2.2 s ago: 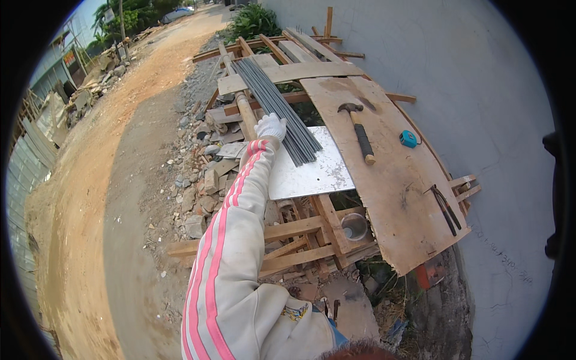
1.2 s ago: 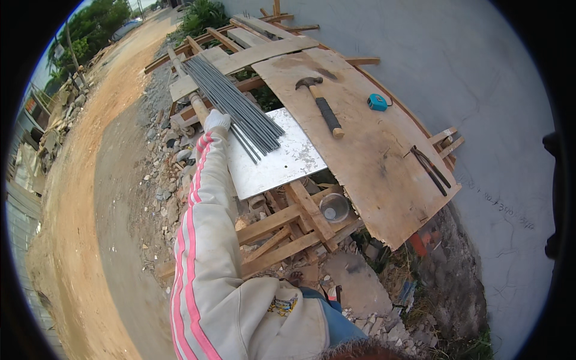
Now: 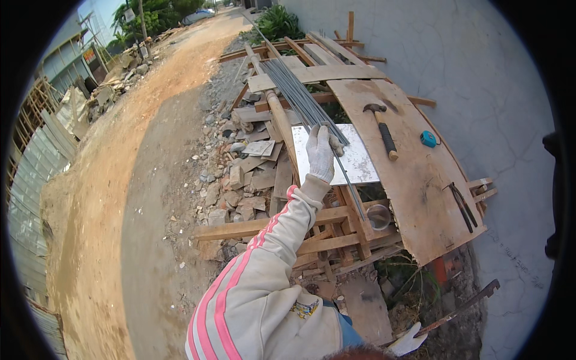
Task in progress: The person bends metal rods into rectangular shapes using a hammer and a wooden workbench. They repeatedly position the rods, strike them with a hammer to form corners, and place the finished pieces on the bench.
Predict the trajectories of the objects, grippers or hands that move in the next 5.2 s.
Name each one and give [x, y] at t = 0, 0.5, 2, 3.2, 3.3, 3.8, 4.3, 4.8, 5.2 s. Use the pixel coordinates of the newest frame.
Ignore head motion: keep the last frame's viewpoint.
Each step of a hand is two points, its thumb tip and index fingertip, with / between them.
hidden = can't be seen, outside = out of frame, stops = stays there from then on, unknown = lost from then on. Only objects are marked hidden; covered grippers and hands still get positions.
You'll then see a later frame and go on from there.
thin gray steel rod: [320, 133] [389, 216] [452, 277] [449, 247] [449, 249] [439, 283] [445, 308] [438, 326] [432, 329]
rusty rebar bending lever: [450, 317] [433, 313] [462, 332] [460, 319] [460, 323] outside outside outside outside
left hand: [325, 129]/[330, 127] [407, 287]/[409, 285] [458, 299]/[454, 297] [445, 232]/[445, 218] [447, 235]/[447, 223] [443, 309]/[441, 307] [451, 312]/[450, 314] [446, 325]/[444, 330] [443, 326]/[438, 335]
right hand: [418, 325]/[424, 329] [409, 329]/[411, 327] [447, 355]/[447, 359] [444, 343]/[445, 349] [442, 348]/[443, 353] outside outside outside outside

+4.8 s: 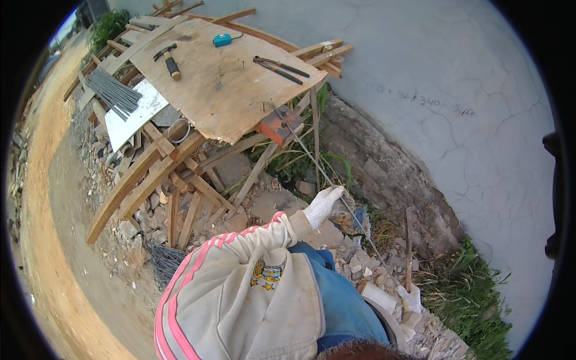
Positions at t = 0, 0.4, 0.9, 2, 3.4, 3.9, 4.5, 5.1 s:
thin gray steel rod: [338, 193] [334, 201] [321, 211] [317, 189] [305, 145] [286, 122] [284, 120] [300, 140]
rusty rebar bending lever: [409, 256] [399, 270] [368, 293] [371, 273] [380, 200] [353, 166] [347, 166] [366, 164]
left hand: [341, 188]/[346, 194] [336, 191]/[339, 202] [323, 198]/[326, 212] [320, 177]/[323, 189] [254, 109]/[253, 108] [262, 94]/[253, 85] [266, 95]/[256, 85] [272, 97]/[254, 82]
right hand: [398, 288]/[400, 290] [384, 300]/[386, 302] [349, 322]/[351, 321] [358, 305]/[358, 307] [371, 241]/[378, 245] [350, 206]/[359, 211] [342, 207]/[352, 212] [379, 194]/[386, 190]

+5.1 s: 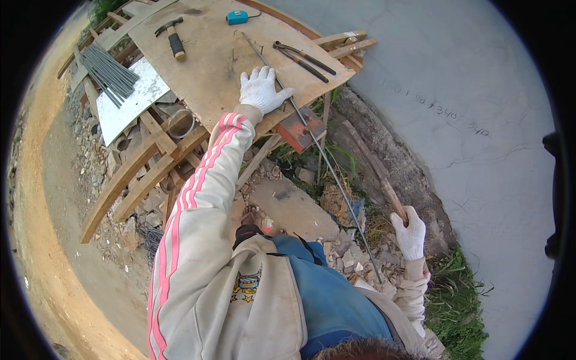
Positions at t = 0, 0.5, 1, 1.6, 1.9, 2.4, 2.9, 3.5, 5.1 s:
rusty rebar bending lever: [384, 182] [371, 164] [373, 152] [371, 151] [371, 151] [368, 153] [364, 153] [372, 149] [375, 151]
right hand: [392, 215]/[399, 211] [386, 177]/[395, 179] [383, 160]/[390, 156] [382, 160]/[390, 157] [382, 160]/[390, 157] [379, 162]/[389, 160] [377, 164]/[386, 163] [381, 159]/[390, 158] [417, 169]/[422, 172]

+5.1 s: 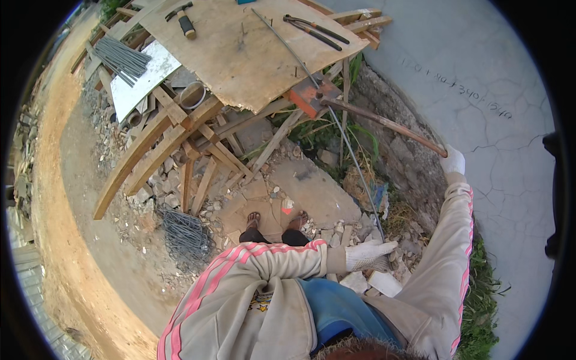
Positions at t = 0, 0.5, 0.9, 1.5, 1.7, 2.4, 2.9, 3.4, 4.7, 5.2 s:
thin gray steel rod: [331, 112] [328, 106] [297, 112] [313, 110] [314, 108] [293, 106] [280, 106] [294, 97] hidden [311, 33]
rusty rebar bending lever: [396, 127] [401, 161] [381, 187] [374, 189] [369, 188] [336, 205] [309, 205] [301, 202] [504, 188] [447, 155]
left hand: [395, 238]/[389, 253] [314, 261]/[305, 277] [230, 227]/[234, 233] [230, 230]/[240, 228] [228, 227]/[239, 225] [191, 175]/[202, 177] [186, 145]/[194, 150] [179, 147]/[186, 151] [58, 151]/[75, 147] [155, 140]/[162, 136]
right hand: [441, 147]/[445, 151] [430, 212]/[434, 215] [385, 254]/[393, 264] [383, 247]/[391, 256] [376, 249]/[383, 259] [319, 268]/[327, 280] [287, 263]/[294, 277] [271, 264]/[280, 278] [355, 200]/[373, 193] [370, 224]/[372, 226]

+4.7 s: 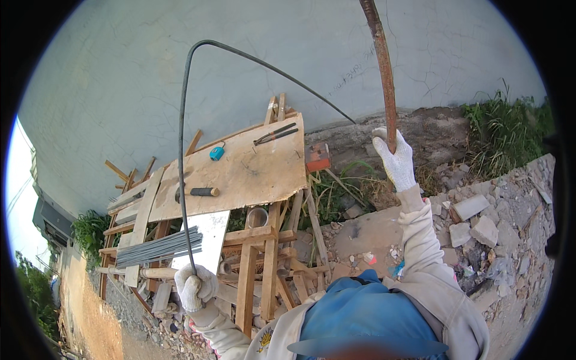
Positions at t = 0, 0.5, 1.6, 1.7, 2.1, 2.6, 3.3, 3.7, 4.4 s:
thin gray steel rod: [202, 42] [293, 122] [309, 153] [309, 153] [308, 153] [305, 150] [301, 158] stops
rusty rebar bending lever: [386, 72] [378, 99] [352, 135] [353, 134] [356, 129] [349, 133] [361, 127] [366, 137] [356, 137]
left hand: [190, 281]/[205, 277] [264, 250]/[265, 248] [286, 239]/[283, 243] [285, 241]/[283, 245] [275, 239]/[272, 242] [299, 177]/[291, 177] [297, 167]/[292, 166] stops
right hand: [377, 140]/[378, 134] [401, 158]/[404, 160] [395, 157]/[399, 155] [395, 157]/[399, 155] [399, 156]/[403, 154] [391, 154]/[396, 153] [407, 140]/[415, 137] [400, 128]/[406, 122] [378, 115]/[381, 108]

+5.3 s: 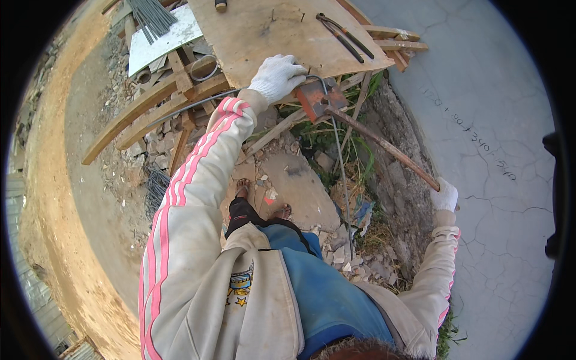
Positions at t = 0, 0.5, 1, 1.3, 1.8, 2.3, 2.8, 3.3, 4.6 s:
thin gray steel rod: [321, 79] [322, 80] [326, 81] [324, 83] [348, 100] [325, 87] stops
rusty rebar bending lever: [392, 149] [391, 153] [379, 174] [369, 187] [344, 205] [334, 202] [328, 206] [318, 203] [323, 195]
left hand: [302, 79]/[303, 73] [303, 78]/[303, 73] [306, 78]/[306, 73] [299, 81]/[305, 72] [257, 166]/[271, 153] [253, 154]/[250, 162] [247, 153]/[242, 160] [242, 139]/[231, 149] [253, 129]/[259, 134]
right hand: [432, 185]/[435, 184] [431, 191]/[434, 194] [409, 227]/[410, 238] [384, 251]/[384, 261] [322, 272]/[324, 278] [305, 263]/[312, 278] [300, 258]/[305, 275] [278, 252]/[282, 272] [282, 252]/[285, 269]

